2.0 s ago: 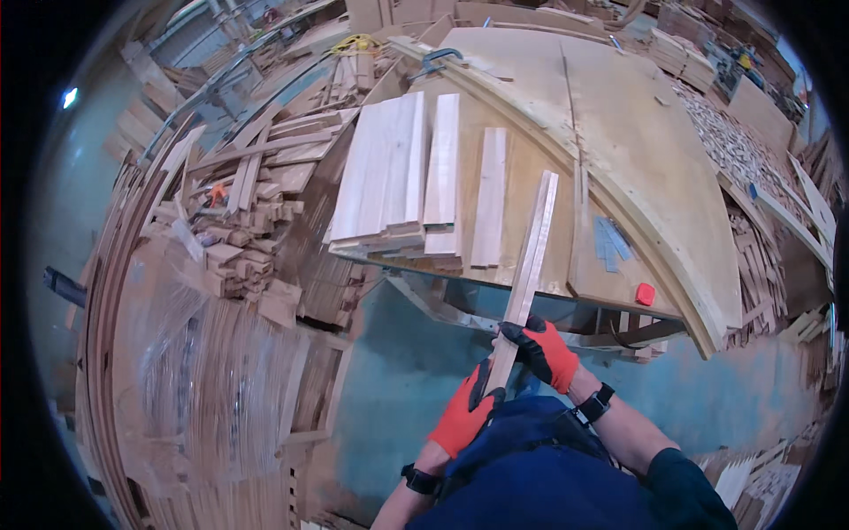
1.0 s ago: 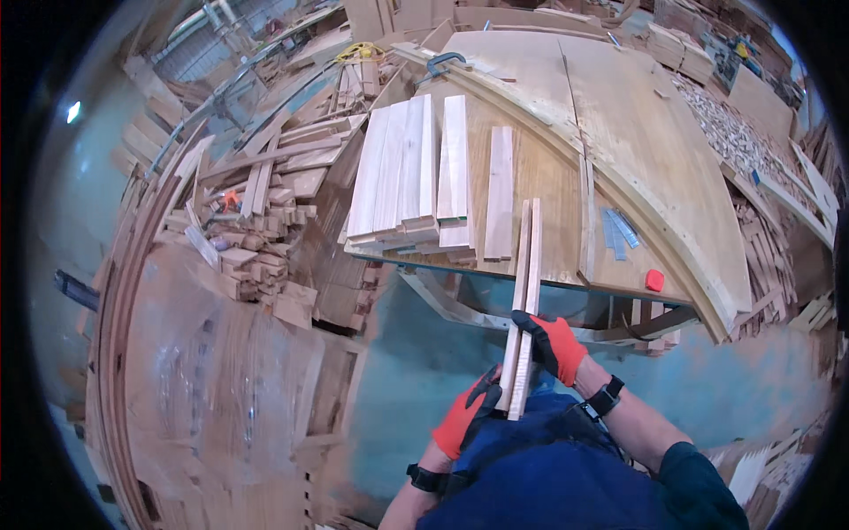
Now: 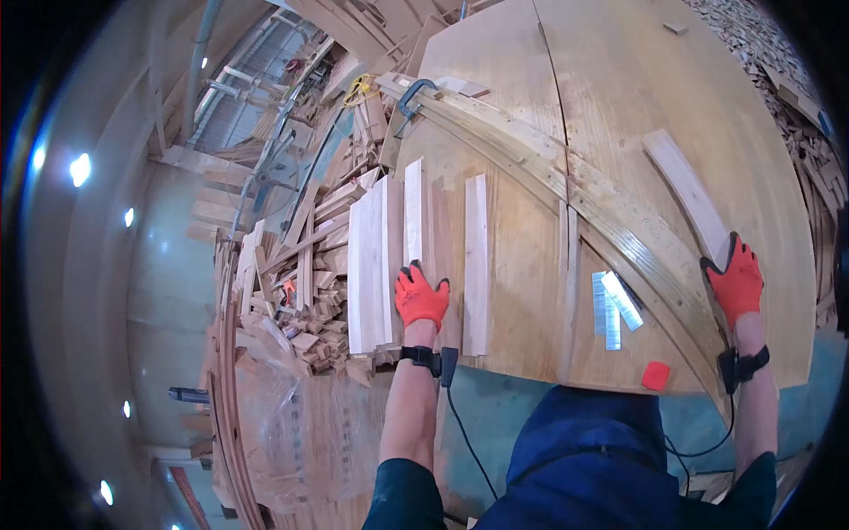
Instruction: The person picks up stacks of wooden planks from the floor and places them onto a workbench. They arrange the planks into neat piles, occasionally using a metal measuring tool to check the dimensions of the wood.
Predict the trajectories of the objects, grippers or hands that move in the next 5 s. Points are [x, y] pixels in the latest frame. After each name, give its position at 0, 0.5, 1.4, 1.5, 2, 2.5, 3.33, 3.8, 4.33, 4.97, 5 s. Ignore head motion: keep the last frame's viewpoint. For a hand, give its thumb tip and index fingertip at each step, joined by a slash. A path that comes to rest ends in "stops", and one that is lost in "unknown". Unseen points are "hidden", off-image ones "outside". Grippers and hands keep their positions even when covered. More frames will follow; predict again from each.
pair of pale wooden planks: [703, 219] [699, 209] [703, 217] [701, 224] [641, 265] [641, 272] [637, 278] [660, 251] [660, 250] [493, 286] [493, 285]
second pair of pale wooden planks: [415, 232] [415, 229] [501, 272] [529, 270] [617, 276] [624, 276] [625, 280] [650, 256] [649, 256] [486, 291] [487, 291]
pale wooden plank: [476, 265] [476, 265] [476, 265] [476, 265] [476, 265] [476, 265] [476, 265] [481, 258] [484, 281] [481, 288] [481, 288]
left hand: [443, 285]/[410, 266] [434, 282]/[405, 258] [500, 329]/[491, 293] [530, 326]/[520, 286] [618, 326]/[612, 290] [624, 337]/[614, 298] [608, 348]/[587, 297] [498, 305]/[476, 286] [487, 316]/[484, 295] [504, 327]/[497, 310] [508, 331]/[496, 312]
right hand: [711, 266]/[737, 234] [712, 268]/[736, 236] [713, 263]/[738, 235] [708, 257]/[727, 238] [638, 275]/[630, 280] [641, 291]/[626, 290] [645, 291]/[633, 294] [671, 255]/[662, 267] [669, 260]/[661, 264] [499, 309]/[520, 312] [500, 311]/[525, 314]

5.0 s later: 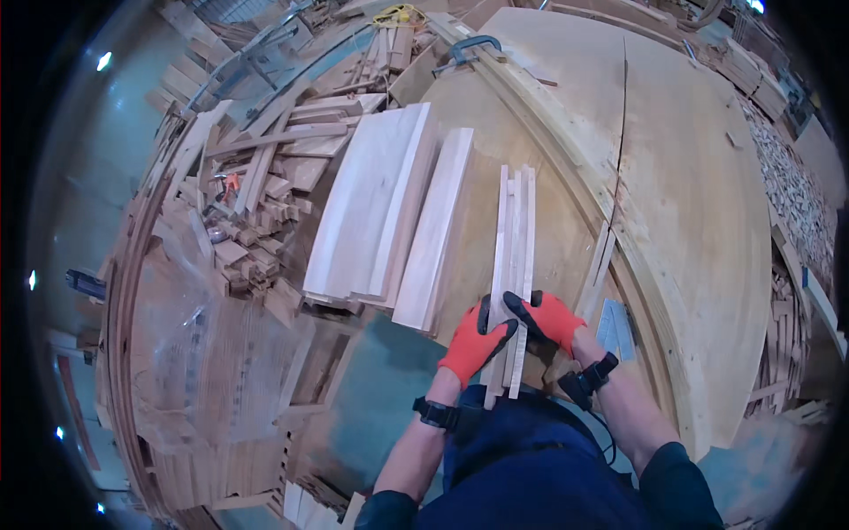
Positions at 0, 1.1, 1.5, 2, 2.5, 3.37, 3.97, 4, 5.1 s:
pale wooden plank: [434, 227] [434, 227] [434, 226] [564, 256] [538, 274] [532, 278] stops
pale wooden plank: hidden hidden hidden [432, 231] [432, 231] [432, 231] [424, 227] [424, 227] [476, 266]
left hand: [509, 324]/[492, 298] [447, 332]/[408, 304] [426, 331]/[402, 307] [508, 378]/[491, 340] [504, 358]/[469, 323] [432, 330]/[400, 304] [406, 320]/[396, 297] [404, 320]/[395, 297] [461, 374]/[442, 348]
right hand: [510, 301]/[523, 311] [521, 313]/[535, 316] [521, 300]/[535, 304] [531, 294]/[541, 286] [517, 322]/[543, 316] [512, 333]/[531, 319] [503, 327]/[527, 316] [503, 326]/[527, 315] [506, 333]/[527, 322]

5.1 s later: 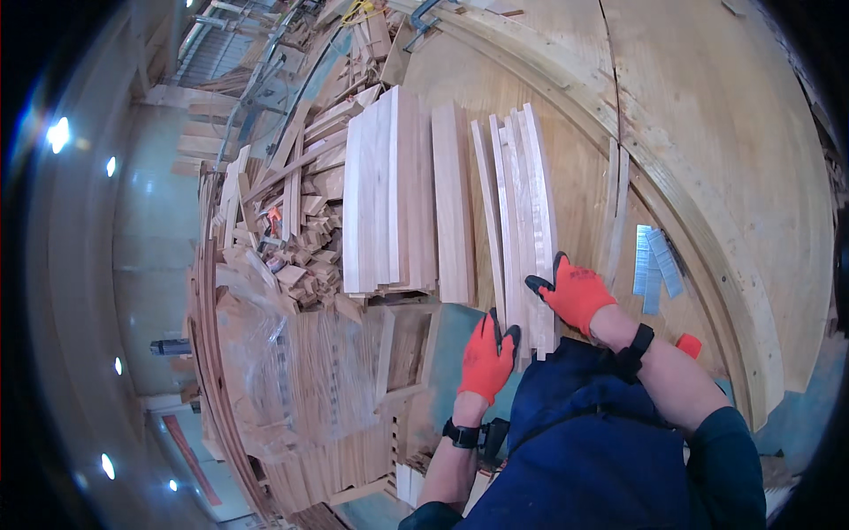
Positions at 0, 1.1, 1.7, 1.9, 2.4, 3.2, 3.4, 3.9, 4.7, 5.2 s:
pale wooden plank: [452, 204] [469, 211] [447, 244] [423, 248] stops
pale wooden plank: hidden hidden [450, 207] [450, 207] [429, 211] [422, 253] [399, 252] stops
pale wooden plank: hidden hidden hidden hidden [460, 208] [460, 208] [460, 208] [453, 207] [448, 213] [466, 225]
left hand: [504, 336]/[484, 313] [463, 329]/[454, 308] [488, 330]/[480, 308] [470, 304]/[445, 286] [450, 296]/[442, 284] [487, 333]/[482, 317] [474, 319]/[456, 304] [467, 295]/[447, 280] [455, 301]/[449, 289] [475, 330]/[473, 312]

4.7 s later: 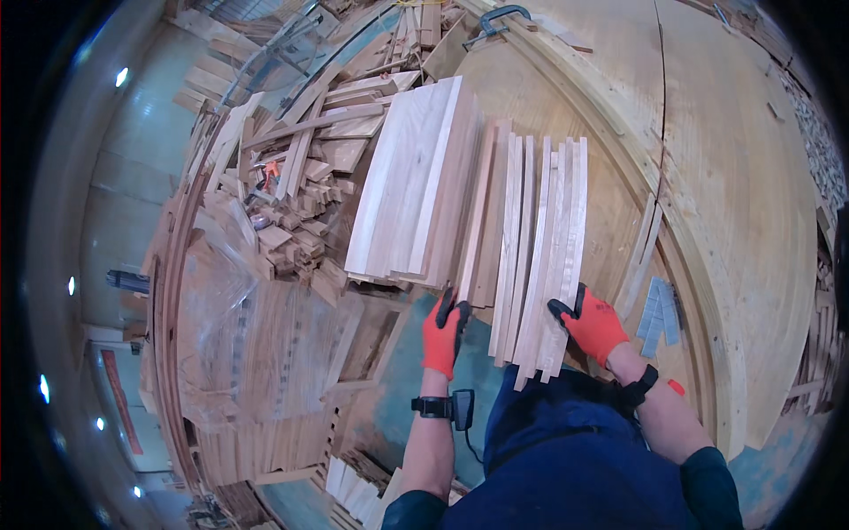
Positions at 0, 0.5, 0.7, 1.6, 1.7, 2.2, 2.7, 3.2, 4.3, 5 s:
pale wooden plank: [476, 217] [494, 235] [503, 243] [517, 235] stops
pale wooden plank: hidden [484, 213] [484, 213] [487, 218] [487, 218] [486, 226] [486, 230] [485, 231] [502, 236] [500, 235]
left hand: [461, 307]/[455, 293] [476, 340]/[474, 323] [492, 337]/[487, 316] [481, 298]/[472, 276] [476, 299]/[470, 280] [468, 311]/[467, 292] [461, 315]/[466, 294] [455, 313]/[462, 293] [488, 331]/[482, 309] [499, 322]/[474, 302]

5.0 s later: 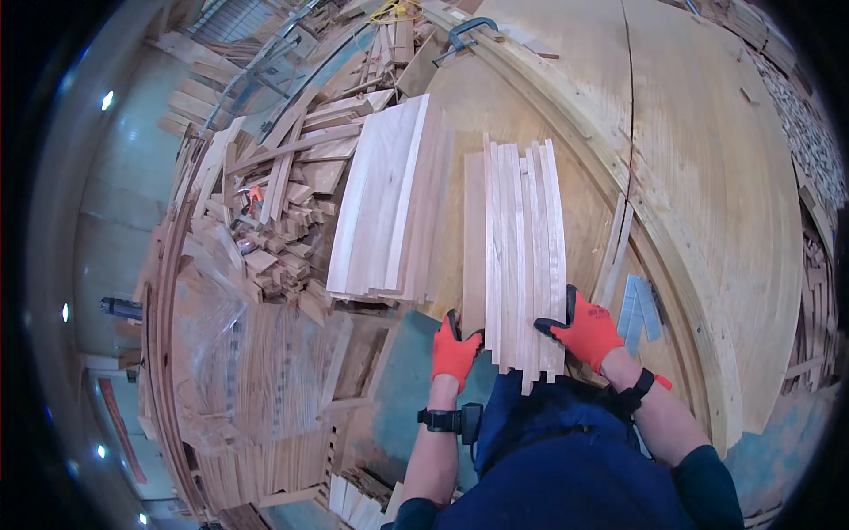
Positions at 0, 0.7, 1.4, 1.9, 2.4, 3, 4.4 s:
pale wooden plank: [407, 189] [407, 189] [407, 189] [410, 192] [383, 182] stops
left hand: [480, 331]/[455, 313] [499, 340]/[475, 316] [409, 350]/[368, 328] [412, 272]/[377, 248] [374, 261]/[368, 254] [365, 281]/[348, 257] [362, 271]/[348, 254]
right hand: [543, 324]/[568, 300] [564, 332]/[577, 310] [592, 352]/[588, 332] [565, 375]/[564, 351] [566, 396]/[569, 371] [531, 441]/[541, 424] [542, 426]/[547, 413]

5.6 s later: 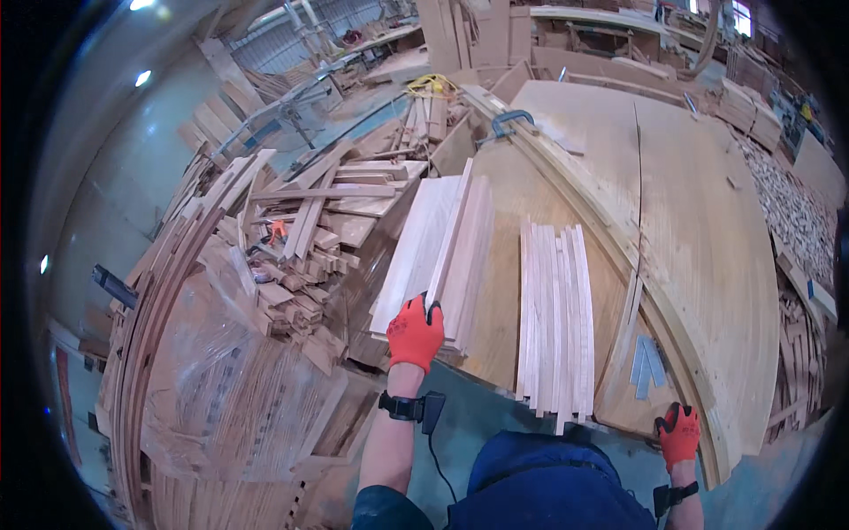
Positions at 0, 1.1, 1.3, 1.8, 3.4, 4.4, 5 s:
pale wooden plank: [450, 238] [566, 305] [553, 315] [550, 319] [565, 310] stops
metal caliper: hidden hidden hidden [550, 385] [537, 335] stops
left hand: [435, 308]/[422, 299] [548, 394]/[537, 360] [550, 402]/[552, 376] [553, 398]/[552, 387] [536, 336]/[542, 342] [539, 343]/[544, 347] [541, 341]/[542, 351]
right hand: [662, 426]/[677, 408] [581, 380]/[581, 390] [574, 391]/[569, 388] [546, 393]/[558, 371] [583, 354]/[569, 344] stops

